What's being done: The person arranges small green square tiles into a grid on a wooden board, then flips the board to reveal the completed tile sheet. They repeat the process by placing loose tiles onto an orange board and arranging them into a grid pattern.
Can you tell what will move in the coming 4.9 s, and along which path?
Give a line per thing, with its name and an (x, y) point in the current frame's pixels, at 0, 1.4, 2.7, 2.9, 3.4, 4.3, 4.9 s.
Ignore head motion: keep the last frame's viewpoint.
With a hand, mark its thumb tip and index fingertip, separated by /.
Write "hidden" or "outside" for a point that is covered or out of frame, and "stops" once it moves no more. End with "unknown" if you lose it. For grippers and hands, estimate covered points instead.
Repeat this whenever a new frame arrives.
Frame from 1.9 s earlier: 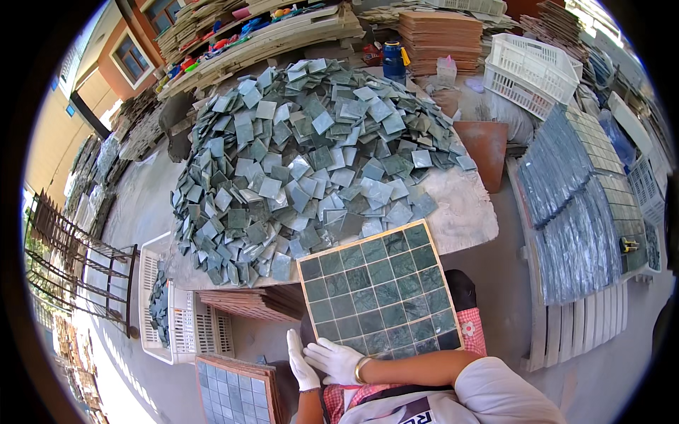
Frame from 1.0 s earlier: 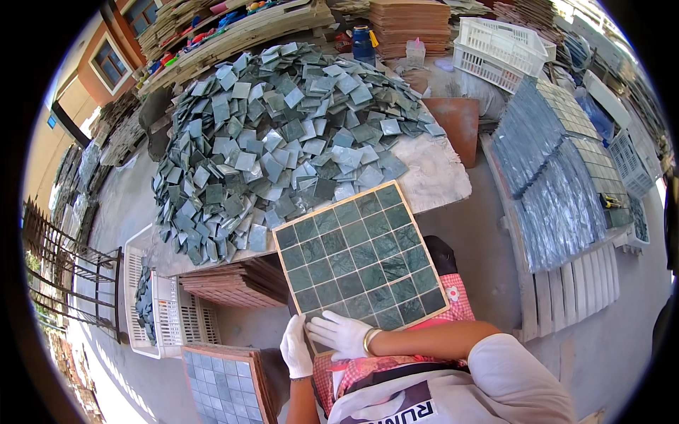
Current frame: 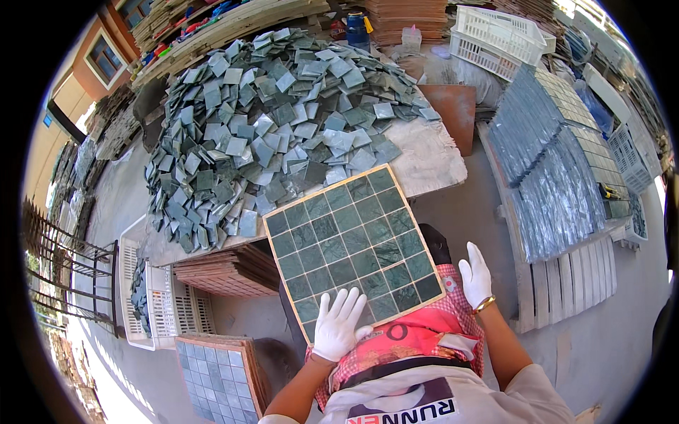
yellow grid tray: (353, 252) (339, 255) (346, 251) stops
orange square board: hidden (216, 281) (156, 326) (199, 314) (351, 274) (353, 255) (351, 257)
sheet of green tiles in a grid: (353, 252) (339, 255) (346, 251) (346, 251) hidden hidden hidden
left hand: (373, 328)/(362, 296) (257, 284)/(241, 273) (183, 384)/(174, 373) (273, 403)/(238, 372) (290, 319)/(296, 319) (291, 273)/(297, 267) (286, 274)/(286, 263)
right hand: (461, 262)/(470, 244) (351, 264)/(342, 257) (248, 330)/(235, 335) (264, 326)/(242, 313) (413, 255)/(411, 255) (411, 228)/(409, 230) (410, 243)/(410, 216)

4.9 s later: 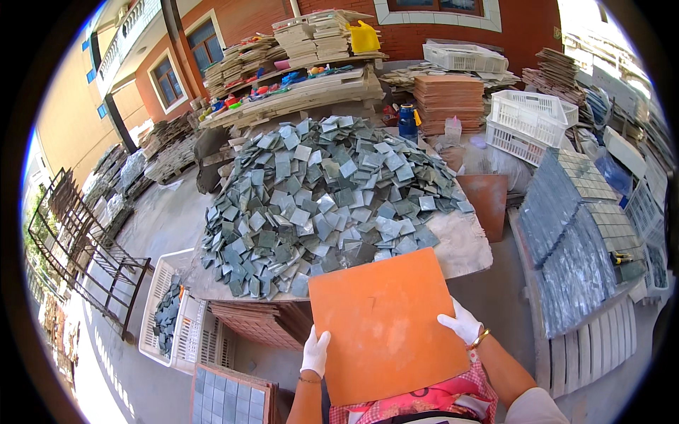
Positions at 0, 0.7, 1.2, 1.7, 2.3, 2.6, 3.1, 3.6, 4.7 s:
orange square board: (386, 325) (373, 262) (396, 330) (392, 321) (389, 323) (391, 329) (411, 389) hidden hidden
left hand: (326, 332)/(328, 323) (330, 367)/(334, 336) (334, 373)/(339, 373) (339, 361)/(327, 376) (333, 336)/(342, 334) (340, 343)/(343, 338) (314, 328)/(315, 309) (323, 330)/(330, 314) (331, 363)/(325, 345)
right hand: (439, 317)/(441, 296) (468, 335)/(450, 320) (470, 334)/(470, 343) (455, 320)/(463, 327) (445, 312)/(436, 309) (448, 318)/(440, 313) (456, 277)/(447, 270) (452, 301)/(441, 293) (438, 340)/(441, 318)

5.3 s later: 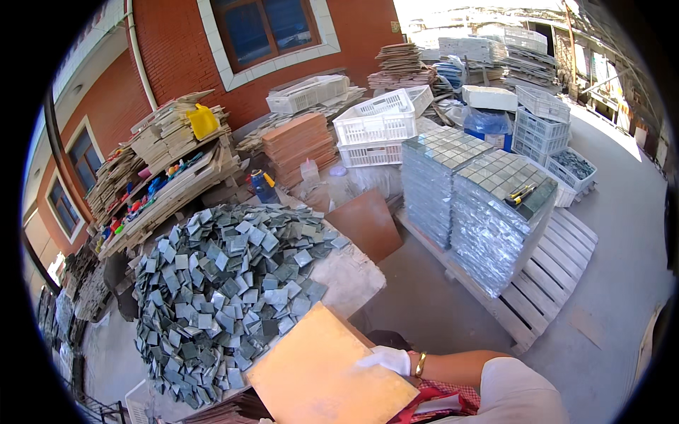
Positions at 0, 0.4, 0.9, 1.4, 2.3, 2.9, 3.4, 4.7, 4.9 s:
yellow grid tray: (327, 373) (272, 253) (247, 257) (251, 262) (266, 272) stops
left hand: outside/(258, 419) outside outside (290, 390)/(263, 379) outside/(313, 417) outside/(347, 409) (365, 423)/(334, 408) outside outside
right hand: (357, 365)/(347, 364) (319, 282)/(310, 271) (278, 285)/(261, 273) (286, 307)/(273, 283) (379, 393)/(360, 366) (340, 358)/(332, 339) (381, 390)/(370, 360) (404, 363)/(400, 347) (403, 366)/(398, 347)

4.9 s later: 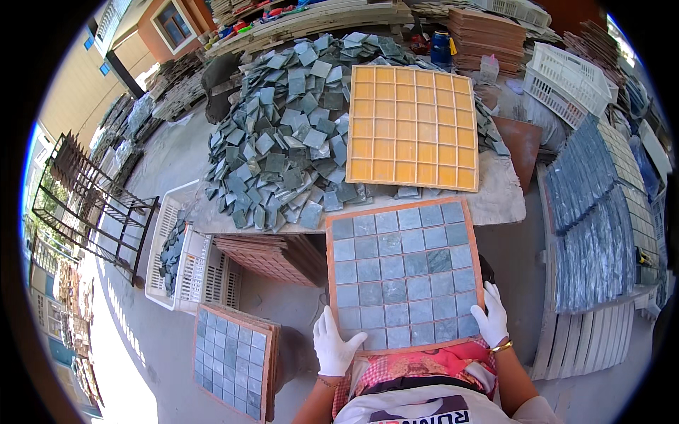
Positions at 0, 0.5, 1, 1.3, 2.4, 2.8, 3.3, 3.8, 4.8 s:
orange square board: (404, 276) (402, 276) (404, 273) (402, 280) (244, 361) (245, 363) (249, 359) (242, 355) (228, 360)
sheet of green tiles in a grid: (404, 276) (402, 276) (404, 273) (402, 280) (244, 361) (245, 363) (248, 361) (241, 356) (225, 361)
left hand: (360, 334)/(329, 309) (337, 322)/(333, 314) (338, 309)/(351, 309) (333, 334)/(347, 329) (242, 417)/(248, 404) (246, 413)/(264, 419) (231, 414)/(240, 415) (227, 391)/(227, 401) (215, 363)/(214, 361)
right hand: (473, 309)/(481, 287) (473, 304)/(474, 290) (479, 305)/(477, 292) (483, 306)/(479, 290) (256, 332)/(255, 329) (254, 332)/(256, 330) (341, 285)/(331, 289) (399, 291)/(391, 288) (392, 311)/(394, 306)

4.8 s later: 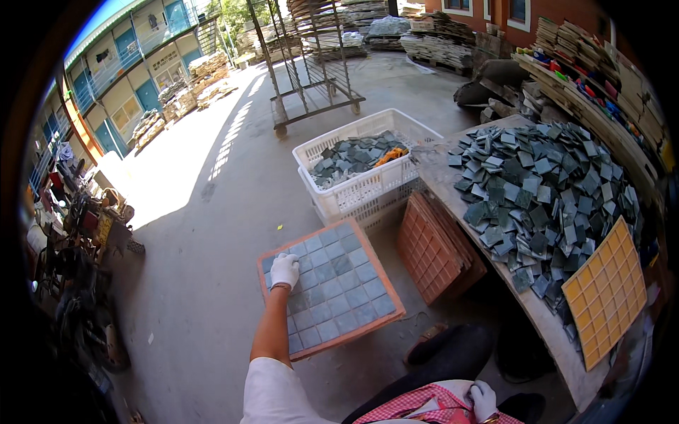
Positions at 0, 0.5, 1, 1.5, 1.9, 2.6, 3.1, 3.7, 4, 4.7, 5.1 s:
small green square tile: (294, 266) (299, 260) (380, 283) hidden hidden hidden hidden hidden hidden hidden hidden
small green square tile: hidden hidden hidden hidden (488, 235) (463, 251) (296, 262) (300, 266) hidden hidden hidden
left hand: (297, 264)/(297, 261) (297, 261)/(296, 254) (380, 289)/(384, 276) (361, 176)/(368, 181) (485, 244)/(482, 229) (463, 265)/(465, 230) (290, 254)/(291, 251) (300, 270)/(298, 260) (320, 279)/(303, 263) (371, 331)/(352, 306) (431, 373)/(436, 355)
right hand: (477, 388)/(476, 384) (475, 389)/(471, 387) (471, 391)/(469, 388) (463, 394)/(463, 389) (462, 397)/(461, 393) (462, 394)/(462, 391) (471, 391)/(466, 392) (473, 391)/(468, 393) (475, 391)/(469, 392) (511, 370)/(506, 362) (579, 343)/(561, 336)

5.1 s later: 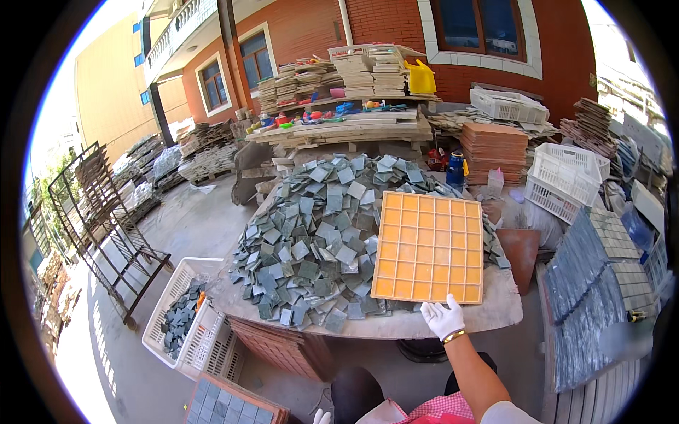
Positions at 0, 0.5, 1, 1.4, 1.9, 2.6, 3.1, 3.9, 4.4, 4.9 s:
yellow grid tray: (429, 247) (438, 295) (415, 377) (408, 367) (407, 376) stops
bunch of loose green tiles: hidden hidden hidden hidden (407, 242) (407, 242) (408, 269) (410, 338) (415, 343) (417, 368)
left hand: outside/(335, 415) (338, 392)/(355, 383) (357, 413)/(358, 397) (350, 384)/(339, 373) (356, 263)/(340, 243) (375, 251)/(357, 232) (396, 267)/(394, 257) (395, 317)/(381, 298) (412, 386)/(405, 353) (414, 337)/(405, 310)
right hand: (452, 293)/(434, 303) (458, 348)/(453, 348) outside (471, 366)/(461, 362) (453, 211)/(460, 203) (440, 225)/(449, 210) (411, 258)/(412, 238) (416, 295)/(427, 280) (408, 371)/(407, 346) (418, 324)/(421, 301)

